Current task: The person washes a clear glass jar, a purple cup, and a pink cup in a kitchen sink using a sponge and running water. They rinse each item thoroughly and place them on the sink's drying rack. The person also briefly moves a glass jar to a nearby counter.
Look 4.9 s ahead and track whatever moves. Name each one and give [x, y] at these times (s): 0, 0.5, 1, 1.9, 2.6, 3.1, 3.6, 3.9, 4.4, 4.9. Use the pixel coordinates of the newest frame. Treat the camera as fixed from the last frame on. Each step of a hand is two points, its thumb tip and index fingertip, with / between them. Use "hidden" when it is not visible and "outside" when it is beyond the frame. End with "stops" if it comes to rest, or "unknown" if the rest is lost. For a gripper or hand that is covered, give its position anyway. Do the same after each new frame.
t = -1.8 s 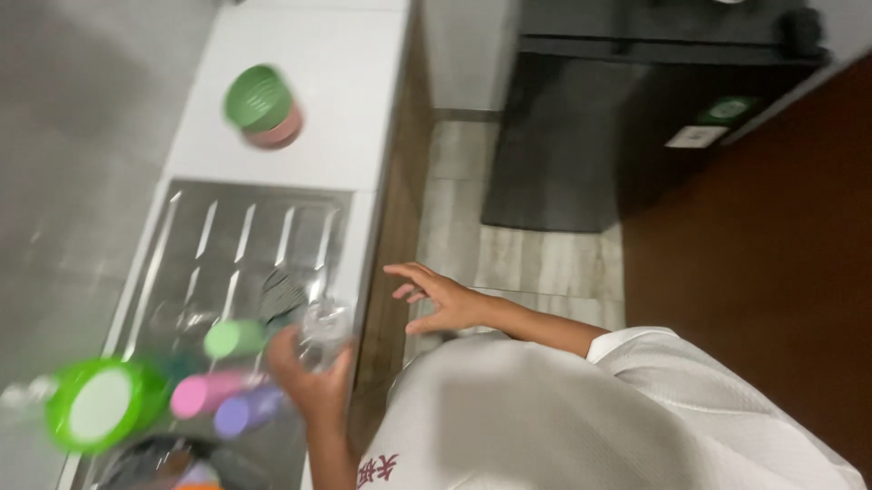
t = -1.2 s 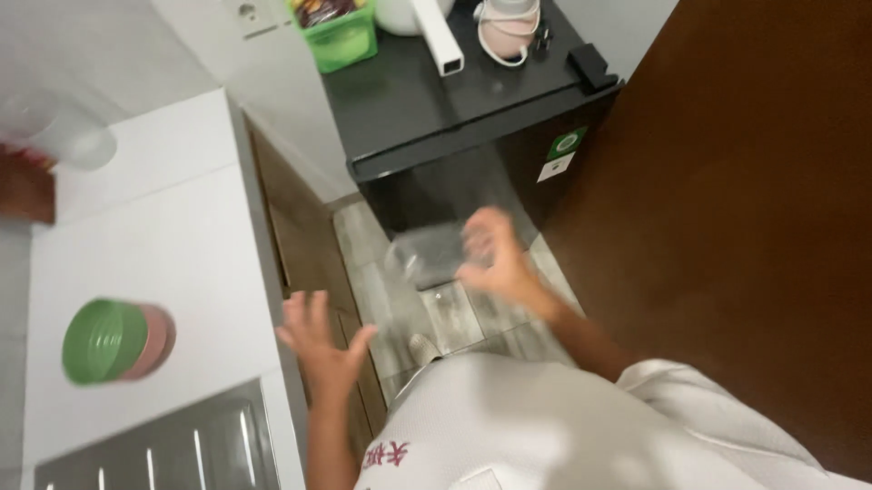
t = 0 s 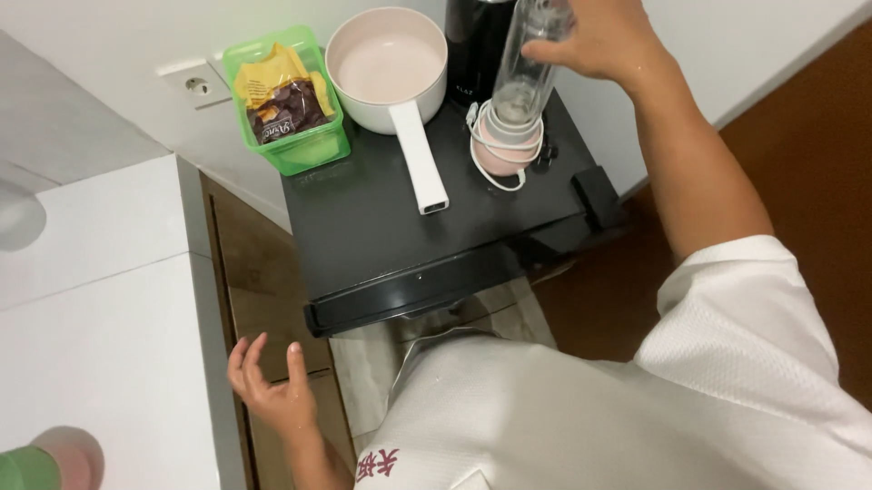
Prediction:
clear glass blender jar: [529, 61] [536, 78] [541, 86] [546, 83] [494, 208] hidden hidden hidden hidden hidden
left hand: [294, 343]/[266, 337] [486, 227]/[456, 190] [536, 152]/[493, 114] [543, 146]/[504, 116] outside/[306, 486] outside outside outside outside outside
right hand: [530, 53]/[544, 1] [538, 82]/[529, 15] [548, 90]/[528, 20] [541, 67]/outside [450, 288]/[427, 275] outside outside outside outside outside

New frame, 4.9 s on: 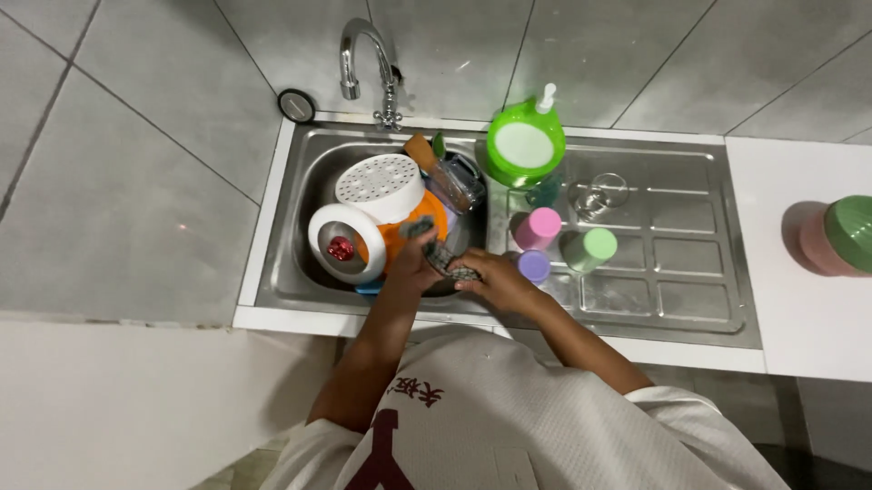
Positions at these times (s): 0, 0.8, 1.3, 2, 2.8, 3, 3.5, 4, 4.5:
green checked cloth: [441, 255] [416, 239] hidden hidden [400, 224] [412, 218] [591, 268] [704, 297] [661, 272]
left hand: [432, 227]/[441, 229] [440, 276]/[434, 270] [420, 259]/[413, 249] [419, 261]/[407, 254] [387, 226]/[395, 227] [387, 214]/[394, 207] [496, 256]/[496, 239] [574, 280]/[569, 261] [617, 273]/[619, 234]
right hand: [459, 282]/[452, 265] [399, 249]/[400, 243] [387, 228]/[396, 237] [392, 229]/[401, 240] [413, 224]/[413, 216] [410, 246]/[416, 212] [597, 262]/[602, 247] [686, 291]/[728, 270] [624, 295]/[646, 272]

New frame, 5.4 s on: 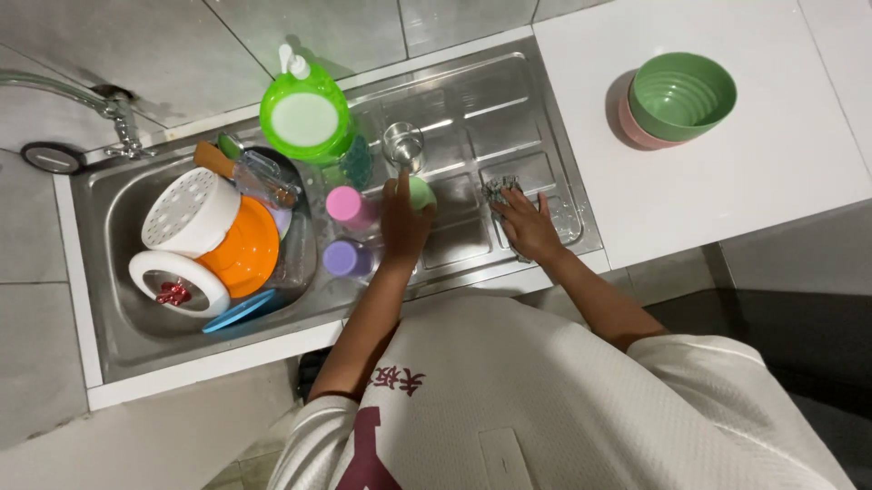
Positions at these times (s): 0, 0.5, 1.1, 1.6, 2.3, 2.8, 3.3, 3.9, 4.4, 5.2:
green checked cloth: [507, 204] [515, 221] stops
purple plastic cup: [345, 259] [345, 259] [345, 259] [345, 259] [348, 255] [242, 296] [175, 319] [205, 265] [214, 256] [201, 249]
green and yellow sponge: [356, 162] [356, 162] [356, 162] [356, 162] [356, 162] [372, 167] [325, 184] [250, 210] [229, 245] [198, 176]
stack of green and pink bowls: [676, 101] [683, 103] [684, 101] [690, 50] [682, 39] [682, 39] [682, 39] [682, 39] hidden hidden
left hand: [433, 207]/[403, 172] [411, 222]/[385, 194] [395, 225]/[377, 204] [305, 270]/[283, 263] [360, 269]/[331, 239] [246, 307]/[202, 292] [174, 329]/[127, 319] [154, 275]/[174, 262] [164, 269]/[189, 256] [154, 267]/[186, 253]
right hand: [501, 227]/[493, 204] [679, 142]/[700, 119] [667, 143]/[678, 132] [671, 93]/[697, 65] [489, 205]/[493, 185] [367, 158]/[379, 144] [365, 161]/[371, 145] [255, 216]/[236, 196] [206, 242]/[204, 236] [169, 157]/[190, 164]

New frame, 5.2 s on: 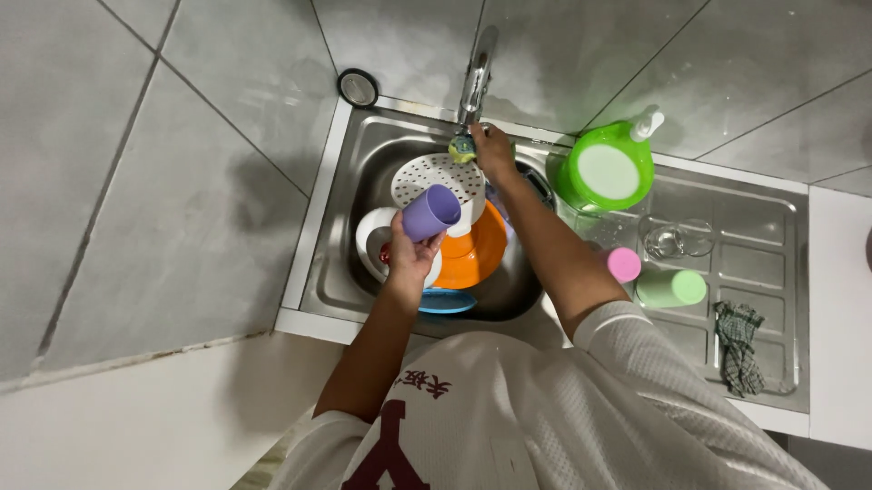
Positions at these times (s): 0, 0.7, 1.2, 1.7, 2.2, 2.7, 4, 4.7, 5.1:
purple plastic cup: [431, 212] [431, 201] [429, 197] [424, 194] [424, 186] [433, 190] [458, 206] [455, 214] [447, 214]
green and yellow sponge: [463, 147] [479, 165] [459, 185] [441, 203] [438, 197] [450, 200] hidden [474, 233] [471, 246]
left hand: [398, 211]/[420, 210] [400, 198]/[422, 198] [398, 191]/[418, 191] [393, 183]/[410, 183] [390, 181]/[411, 180] [399, 181]/[417, 180] [440, 184]/[438, 176] [429, 193]/[444, 189] [426, 192]/[438, 190]
right hand: [472, 124]/[474, 137] [475, 148]/[485, 139] [448, 201]/[441, 198] [452, 204]/[435, 202] [476, 125]/[479, 125] [467, 176]/[463, 165] [472, 188]/[466, 193] [474, 232]/[461, 215] [456, 253]/[446, 231]

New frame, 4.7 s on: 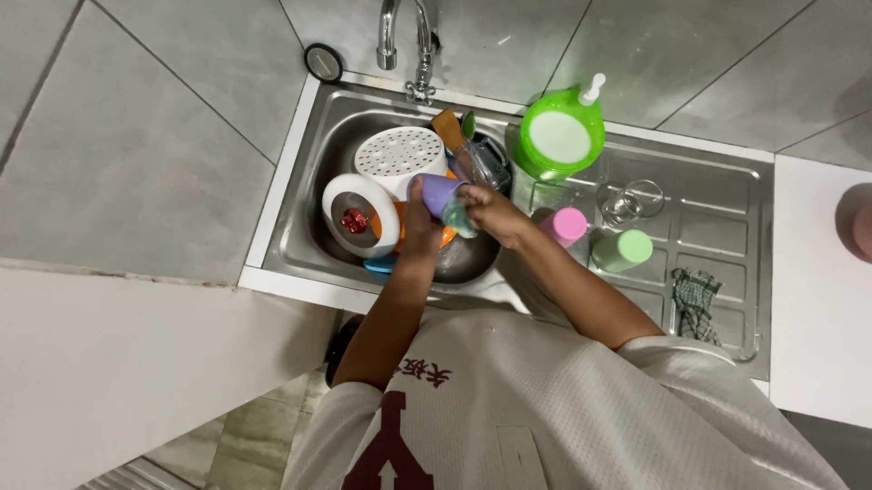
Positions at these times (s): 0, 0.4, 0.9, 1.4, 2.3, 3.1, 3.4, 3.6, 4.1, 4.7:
purple plastic cup: [441, 196] [432, 195] [441, 196] [451, 191] [451, 200] [457, 208] [459, 215] [460, 207] [486, 210] [525, 210]
pink plastic cup: [563, 227] [563, 227] [563, 227] [563, 227] [563, 227] [563, 227] [563, 227] [563, 227] [563, 227] [585, 222]
green and yellow sponge: [461, 215] [454, 223] hidden hidden hidden hidden hidden hidden [509, 213] hidden
left hand: [418, 179]/[433, 176] [413, 176]/[426, 175] [419, 179]/[420, 179] [439, 175]/[440, 173] [429, 173]/[429, 170] [455, 219]/[445, 184] [452, 227]/[450, 207] [453, 221]/[448, 202] [464, 217]/[459, 192] [500, 212]/[509, 203]
right hand: [461, 215]/[449, 199] [441, 232]/[430, 209] [441, 236]/[435, 218] [443, 220]/[438, 198] [471, 216]/[455, 179] [454, 206]/[451, 185] [460, 178]/[451, 181] [477, 182]/[464, 181] [495, 218]/[497, 192] [562, 243]/[569, 218]

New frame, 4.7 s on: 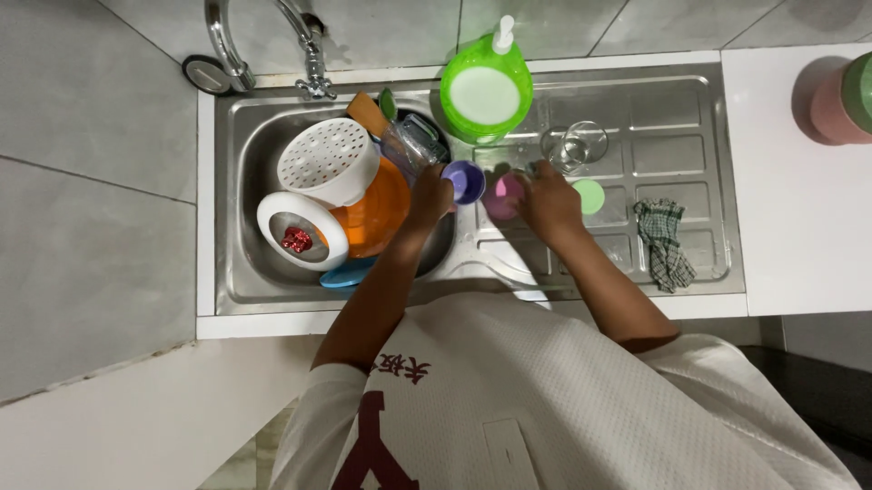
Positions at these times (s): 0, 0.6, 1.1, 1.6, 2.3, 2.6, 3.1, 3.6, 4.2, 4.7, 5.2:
purple plastic cup: [462, 182] [483, 166] stops
pink plastic cup: [507, 195] [509, 201] [483, 211] [439, 209] [417, 192] [407, 192] [424, 202] [398, 186] [408, 192] stops
green and yellow sponge: hidden hidden [521, 196] [480, 185] [424, 170] [410, 176] [416, 154] [429, 194] hidden hidden hidden
left hand: [446, 185]/[454, 172] [472, 157]/[472, 165] [461, 206]/[460, 179] [460, 217]/[437, 184] [419, 189]/[410, 167] [393, 178]/[406, 166] [401, 185]/[412, 171] [359, 175]/[386, 165] [382, 185]/[393, 172] [388, 175]/[389, 162] [385, 176]/[381, 161]
right hand: [513, 204]/[514, 176] [506, 222]/[517, 179] [496, 229]/[500, 179] [424, 179]/[417, 166] [426, 185]/[417, 162] [419, 199]/[402, 186] [427, 171]/[416, 148] [439, 205]/[432, 190] [413, 200]/[411, 199] [409, 194]/[399, 181] [426, 168]/[412, 175]

